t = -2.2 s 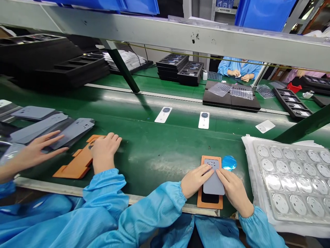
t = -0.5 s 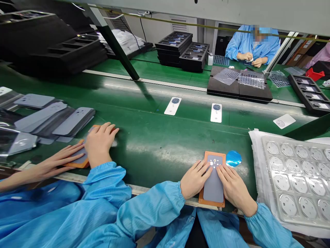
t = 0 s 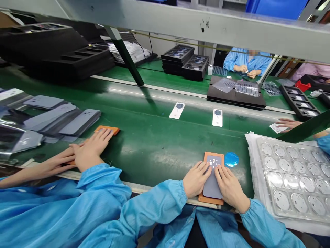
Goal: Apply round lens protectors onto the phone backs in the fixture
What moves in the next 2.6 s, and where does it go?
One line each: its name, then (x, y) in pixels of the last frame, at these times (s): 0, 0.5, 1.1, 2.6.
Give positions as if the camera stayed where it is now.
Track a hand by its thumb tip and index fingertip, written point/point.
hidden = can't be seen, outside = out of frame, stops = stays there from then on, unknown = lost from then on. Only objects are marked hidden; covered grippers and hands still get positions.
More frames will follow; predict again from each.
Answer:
white phone back panel: (213, 178) (228, 158) (229, 158) (249, 123)
left hand: (205, 181)/(211, 169) (223, 164)/(220, 151) (223, 169)/(221, 155) (207, 142)/(205, 144)
right hand: (219, 182)/(215, 169) (227, 160)/(227, 158) (227, 162)/(228, 158) (233, 121)/(237, 122)

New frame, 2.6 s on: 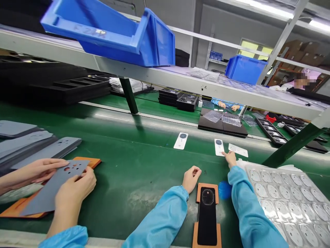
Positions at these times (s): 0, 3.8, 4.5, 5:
white phone back panel: (219, 147) hidden (178, 178) (181, 179)
round white lens protector: hidden (234, 193) (207, 194) (208, 196)
right hand: (224, 148)/(227, 149) (237, 195)/(235, 192) (209, 202)/(205, 200) (212, 204)/(207, 202)

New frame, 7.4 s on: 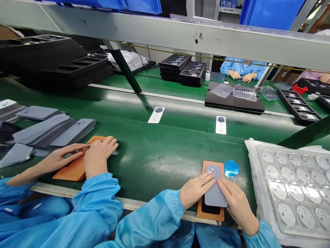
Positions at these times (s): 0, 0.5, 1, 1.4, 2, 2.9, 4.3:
white phone back panel: (215, 186) (214, 186) (213, 190) (215, 181) (230, 168) (233, 172) (247, 182)
right hand: (227, 192)/(217, 181) (224, 186)/(217, 178) (220, 194)/(215, 178) (218, 194)/(216, 175) (228, 171)/(229, 167) (232, 177)/(233, 174) (237, 182)/(240, 180)

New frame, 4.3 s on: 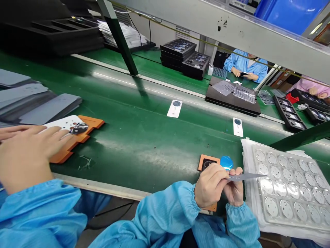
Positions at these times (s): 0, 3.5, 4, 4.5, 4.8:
white phone back panel: (242, 177) (235, 122) stops
white phone back panel: (238, 127) hidden hidden (187, 138) (185, 139)
round white lens protector: hidden hidden hidden (216, 161) (208, 166)
right hand: (234, 177)/(235, 175) (322, 183)/(326, 187) unknown

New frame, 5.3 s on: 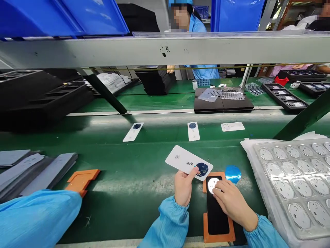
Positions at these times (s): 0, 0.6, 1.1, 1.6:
white phone back panel: (189, 163) (207, 177) (213, 177) (201, 178)
round blue film: (202, 169) (221, 165) (228, 170) (234, 174)
left hand: (197, 167)/(196, 165) (211, 178)/(211, 171) (215, 181)/(215, 171) (202, 184)/(206, 175)
right hand: (217, 193)/(215, 195) (222, 174)/(218, 174) (220, 172)/(216, 173) (240, 179)/(240, 180)

